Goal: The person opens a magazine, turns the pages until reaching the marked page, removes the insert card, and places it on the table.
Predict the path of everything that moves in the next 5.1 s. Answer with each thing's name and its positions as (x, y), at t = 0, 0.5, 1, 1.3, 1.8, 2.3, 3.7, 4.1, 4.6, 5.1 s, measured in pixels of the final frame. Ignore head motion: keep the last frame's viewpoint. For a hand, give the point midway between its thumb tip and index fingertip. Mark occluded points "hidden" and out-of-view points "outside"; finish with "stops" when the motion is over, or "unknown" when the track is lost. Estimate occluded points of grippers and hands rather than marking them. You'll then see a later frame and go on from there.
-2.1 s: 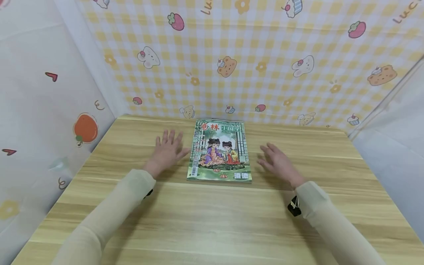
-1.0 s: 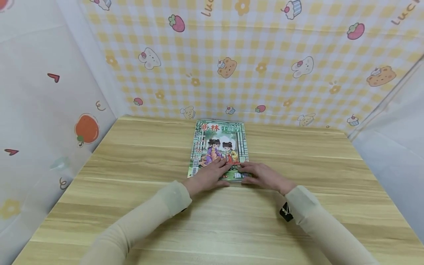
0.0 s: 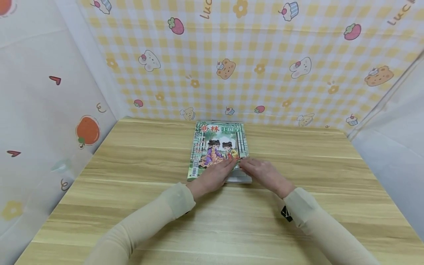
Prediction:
illustrated magazine with green cover: (220, 150) (220, 150) (220, 149) (219, 150) (217, 150) (217, 150) (221, 150) (219, 151) (211, 148) (202, 149)
left hand: (231, 166) (228, 161) (218, 148) (203, 140) (185, 132) (191, 134) (211, 141) (192, 137) (176, 147) (160, 159)
right hand: (239, 169) (237, 161) (242, 158) (238, 171) (237, 175) (237, 175) (245, 166) (241, 169) (234, 176) (234, 177)

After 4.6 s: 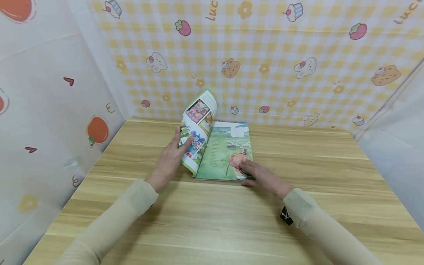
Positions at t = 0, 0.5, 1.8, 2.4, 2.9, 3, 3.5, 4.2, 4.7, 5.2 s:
illustrated magazine with green cover: (216, 147) (207, 148) (201, 148) stops
left hand: (182, 145) (166, 157) (180, 161) (186, 162) (185, 162) (185, 162) (184, 162) (191, 159) (214, 167) (235, 169)

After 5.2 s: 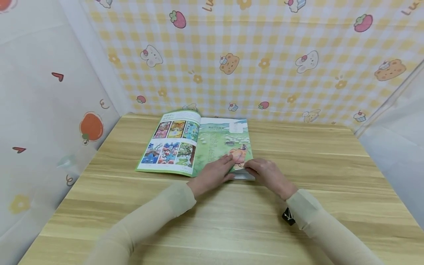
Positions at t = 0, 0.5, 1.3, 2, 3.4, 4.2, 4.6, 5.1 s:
left hand: (234, 168) (238, 163) (236, 158) (228, 146) (168, 133) (160, 136) (171, 145) (170, 153)
right hand: (243, 170) (244, 169) (247, 162) (244, 169) (242, 174) stops

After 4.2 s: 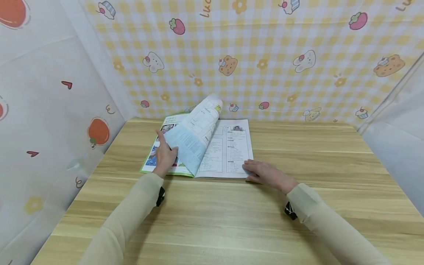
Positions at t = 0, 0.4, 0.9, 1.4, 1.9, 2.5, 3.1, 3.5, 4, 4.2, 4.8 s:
left hand: (163, 137) (174, 146) (173, 154) (172, 161) (175, 165) (181, 163) (184, 164) (184, 162) (192, 159) (196, 159) (216, 164)

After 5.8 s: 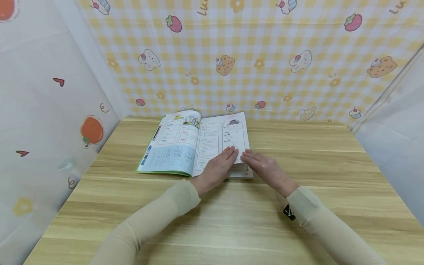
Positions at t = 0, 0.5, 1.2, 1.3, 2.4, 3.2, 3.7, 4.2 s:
left hand: (232, 157) (229, 154) (205, 143) (201, 143) (185, 148) (179, 158) stops
right hand: (243, 162) (245, 157) (241, 168) (241, 169) stops

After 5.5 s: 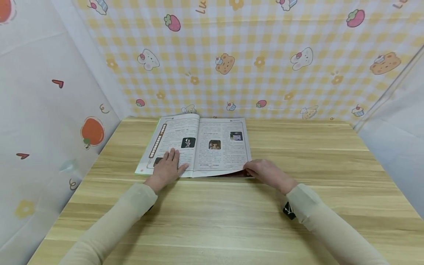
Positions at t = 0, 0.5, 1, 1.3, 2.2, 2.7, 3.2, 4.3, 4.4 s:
left hand: (179, 157) (181, 155) (211, 162) (227, 167) (231, 157) (222, 150) (216, 149) (217, 156) (216, 156)
right hand: (243, 172) (243, 169) (242, 165) (242, 165) (246, 158) (244, 161) (240, 172) (240, 177) (240, 177)

